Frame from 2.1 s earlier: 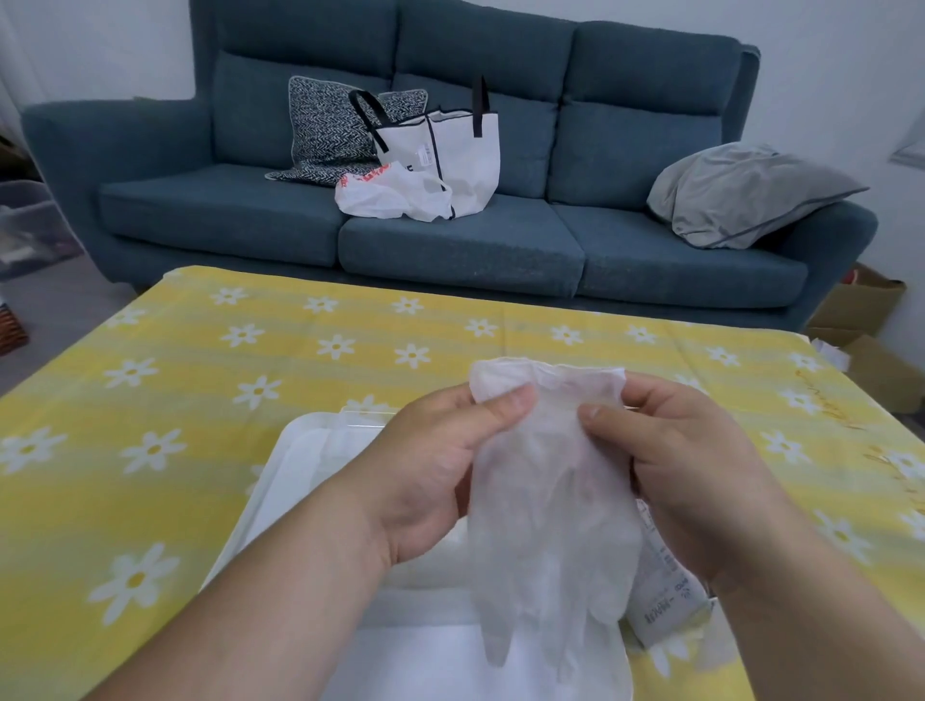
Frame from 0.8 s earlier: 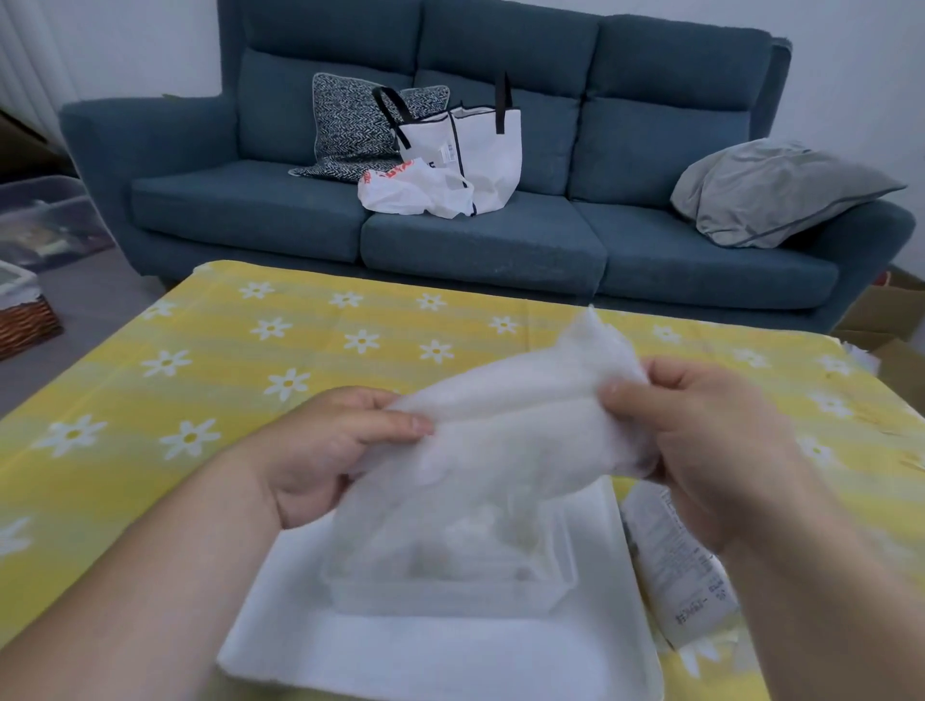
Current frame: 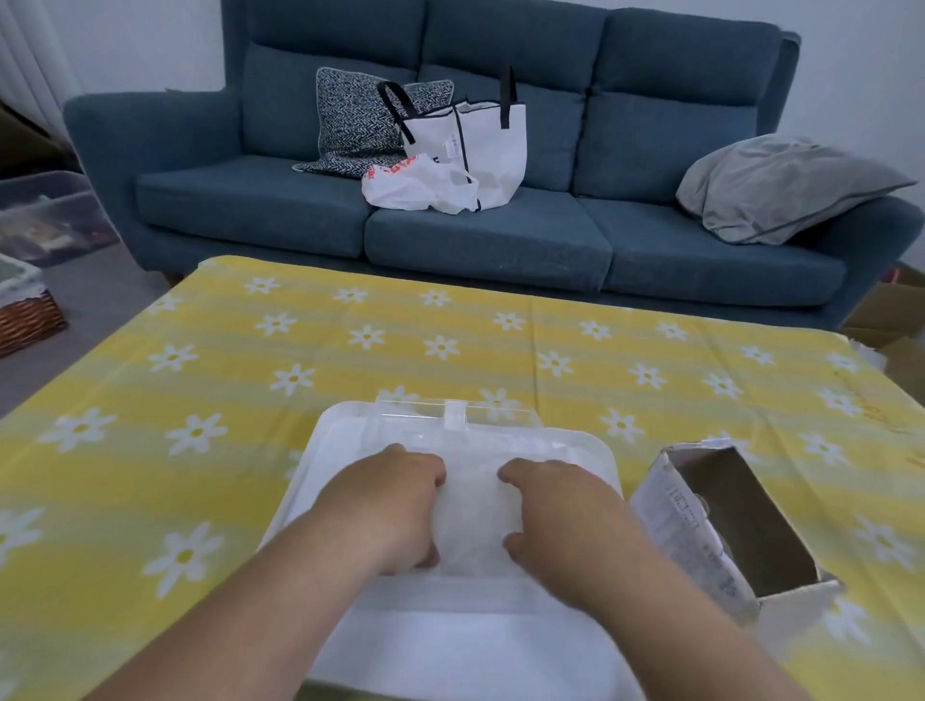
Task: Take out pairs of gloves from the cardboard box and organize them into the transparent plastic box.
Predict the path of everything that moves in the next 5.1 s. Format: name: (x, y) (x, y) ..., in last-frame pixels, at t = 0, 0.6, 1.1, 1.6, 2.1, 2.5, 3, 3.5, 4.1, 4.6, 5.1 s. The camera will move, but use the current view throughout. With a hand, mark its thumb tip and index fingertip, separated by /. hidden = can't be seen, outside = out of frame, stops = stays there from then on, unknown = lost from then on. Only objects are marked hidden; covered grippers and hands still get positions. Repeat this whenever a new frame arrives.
translucent disposable glove: hidden hidden hidden hidden (750, 506) (739, 501) (684, 458) (657, 464) (666, 465) (622, 458) (557, 429)
translucent disposable glove: hidden hidden hidden hidden (750, 513) (740, 509) (692, 468) (675, 478) (695, 468) (729, 461) (688, 552)
left hand: (434, 553)/(443, 484) (437, 547)/(441, 477) (445, 553)/(448, 518) (661, 507)/(661, 483) (684, 511)/(693, 483) (702, 493)/(712, 434) (659, 445)/(651, 408) (591, 407)/(588, 396) (609, 446)/(643, 406) (585, 377)/(625, 395) (591, 344)/(583, 335)
right hand: (516, 521)/(497, 471) (512, 523)/(476, 490) (696, 434)/(725, 506) (677, 460)/(731, 534) (753, 467)/(755, 459) (713, 458)/(691, 456) (717, 519)/(720, 516) (727, 537)/(733, 526) (688, 449)/(682, 403) (739, 415)/(754, 420) (706, 464)/(706, 468)

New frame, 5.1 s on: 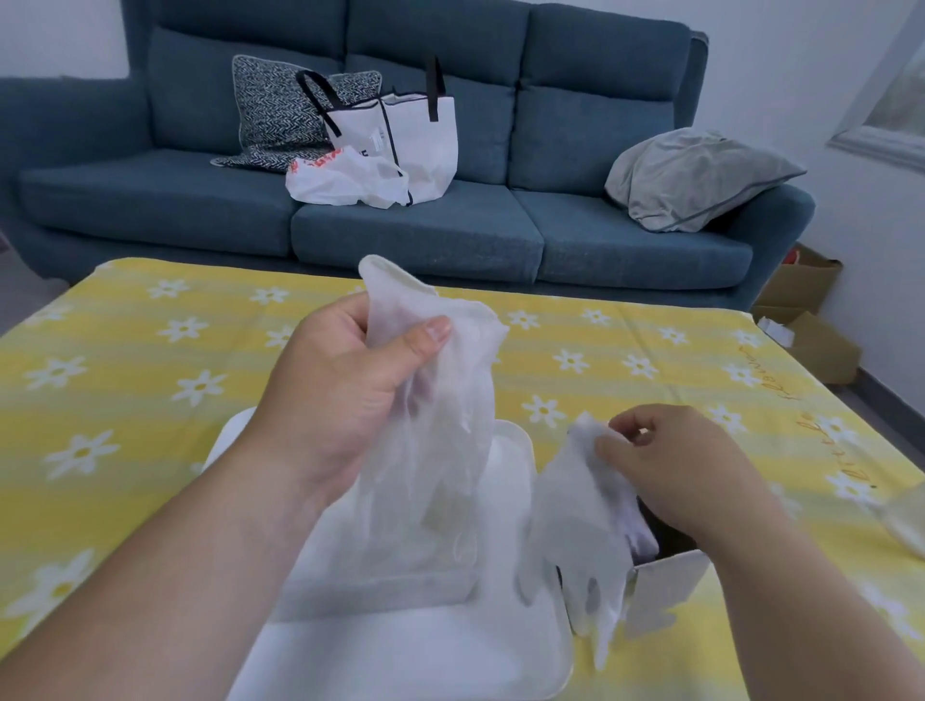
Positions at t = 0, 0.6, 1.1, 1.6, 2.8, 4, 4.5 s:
translucent disposable glove: (426, 419) (465, 461) (399, 443) (413, 423) (395, 482) (460, 489) (435, 503)
translucent disposable glove: (585, 528) (588, 572) (588, 572) (573, 530) (445, 452) (455, 489) (431, 504)
left hand: (451, 331)/(453, 323) (465, 426)/(476, 381) (397, 344)/(442, 356) (399, 333)/(455, 337) (447, 402)/(466, 381) (471, 425)/(502, 398) (451, 394)/(487, 412)
right hand: (597, 441)/(600, 445) (499, 403)/(467, 372) (638, 394)/(622, 405) (597, 466)/(607, 479) (519, 386)/(491, 378) (499, 387)/(474, 337) (491, 400)/(464, 320)

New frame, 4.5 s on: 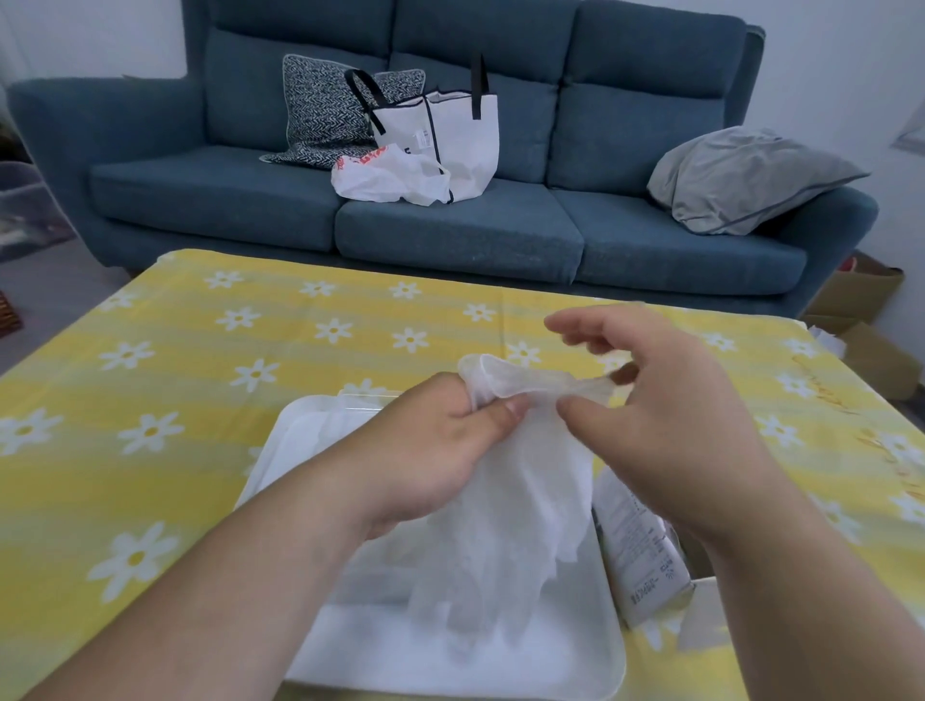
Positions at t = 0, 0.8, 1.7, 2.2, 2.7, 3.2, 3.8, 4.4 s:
translucent disposable glove: (509, 499) (470, 409) (421, 500) (421, 520) (470, 535) stops
translucent disposable glove: (516, 499) (468, 409) (422, 500) (421, 520) (470, 535) stops
translucent disposable glove: hidden hidden hidden hidden hidden hidden (691, 537) (704, 458)
left hand: (521, 392)/(554, 411) (418, 457)/(442, 450) (370, 521)/(402, 464) (377, 536)/(401, 505) (427, 474)/(425, 455) (492, 475)/(501, 475) (523, 450)/(542, 460) (555, 447)/(568, 453)
right hand: (561, 400)/(537, 319) (571, 323)/(581, 329) (475, 492)/(446, 452) (460, 526)/(439, 489) (651, 411)/(654, 446) (607, 468)/(647, 517) (643, 428)/(688, 488) (734, 369)/(710, 380)

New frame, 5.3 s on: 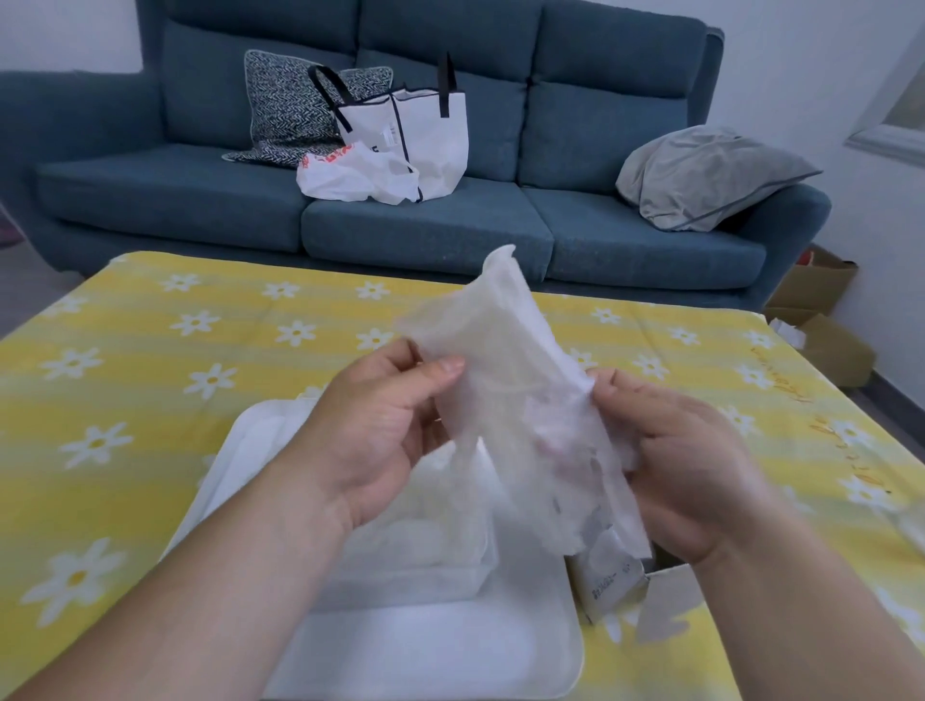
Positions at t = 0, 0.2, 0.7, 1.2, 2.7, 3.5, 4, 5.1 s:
translucent disposable glove: (523, 405) (470, 431) (485, 449) (451, 447) (423, 463) (427, 456) (474, 462) (431, 445)
translucent disposable glove: hidden hidden hidden (635, 545) (506, 442) (533, 430) (502, 461) (459, 445)
left hand: (464, 365)/(472, 349) (480, 373)/(477, 350) (475, 402)/(488, 395) (446, 363)/(480, 370) (446, 398)/(460, 382) (487, 430)/(501, 390) (473, 390)/(483, 410) (462, 369)/(464, 336)
right hand: (574, 393)/(569, 402) (542, 470)/(505, 422) (556, 374)/(495, 360) (640, 397)/(630, 420) (539, 430)/(532, 357) (566, 372)/(534, 346) (498, 425)/(496, 400) (481, 370)/(487, 387)

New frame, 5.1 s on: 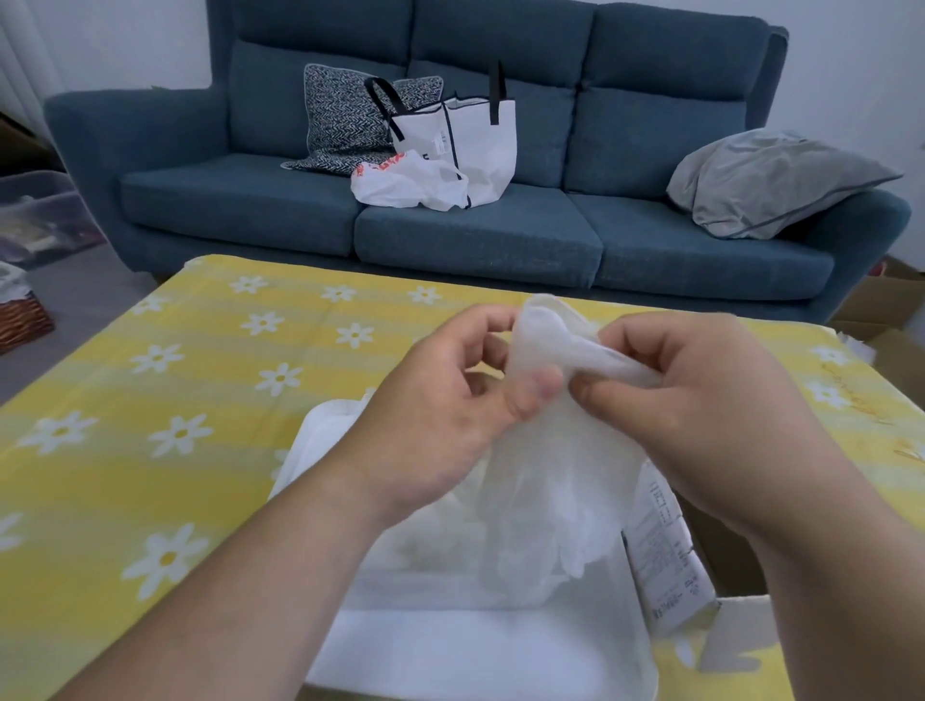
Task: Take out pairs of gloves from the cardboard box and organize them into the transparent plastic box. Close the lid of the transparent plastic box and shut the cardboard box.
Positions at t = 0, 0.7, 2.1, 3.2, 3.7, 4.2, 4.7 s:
translucent disposable glove: (556, 455) (492, 422) (443, 521) stops
translucent disposable glove: (564, 455) (499, 422) (443, 521) stops
transparent plastic box with lid: (441, 549) (441, 549) (441, 549) (441, 549) (441, 549) (441, 549) (433, 513)
left hand: (561, 379)/(555, 346) (479, 503)/(505, 403) (412, 543)/(429, 503) (446, 439)/(474, 424) (404, 377)/(415, 356) (356, 398)/(369, 432) (324, 359)/(364, 384)
right hand: (574, 381)/(581, 397) (497, 362)/(488, 367) (482, 537)/(476, 493) (629, 462)/(646, 542) (655, 439)/(675, 477) (467, 501)/(471, 460) (502, 491)/(475, 493)

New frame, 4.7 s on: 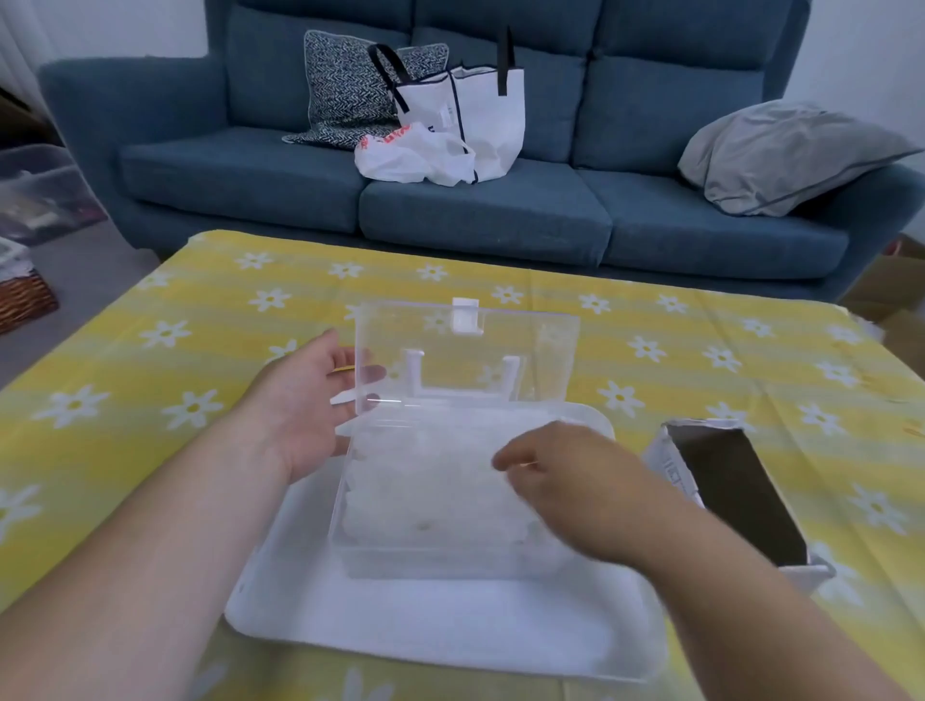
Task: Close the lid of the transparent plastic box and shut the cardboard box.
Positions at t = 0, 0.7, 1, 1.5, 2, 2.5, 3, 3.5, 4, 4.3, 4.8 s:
transparent plastic box with lid: (451, 484) (464, 496) (465, 465) (474, 465) (450, 463) stops
small white cardboard box: (734, 503) (734, 503) (734, 503) (734, 503) (734, 503) (756, 540) (771, 573) (794, 594) (813, 565) (817, 574) (792, 567)
left hand: (337, 333)/(377, 358) (408, 458)/(397, 386) (478, 495)/(440, 384) (485, 504)/(467, 381) (685, 450)/(652, 418) (708, 417)/(698, 408) (682, 436)/(699, 442) (726, 403)/(728, 387) (723, 528)/(733, 504) (727, 533)/(729, 509) (726, 535)/(713, 482)
right hand: (519, 464)/(490, 466) (529, 479)/(543, 484) (533, 450)/(536, 449) (533, 453)/(534, 464) (807, 474)/(802, 510) (768, 542)/(779, 511) (856, 526)/(825, 526) (843, 513)/(814, 538) outside (795, 517)/(818, 525) (741, 586)/(779, 538)

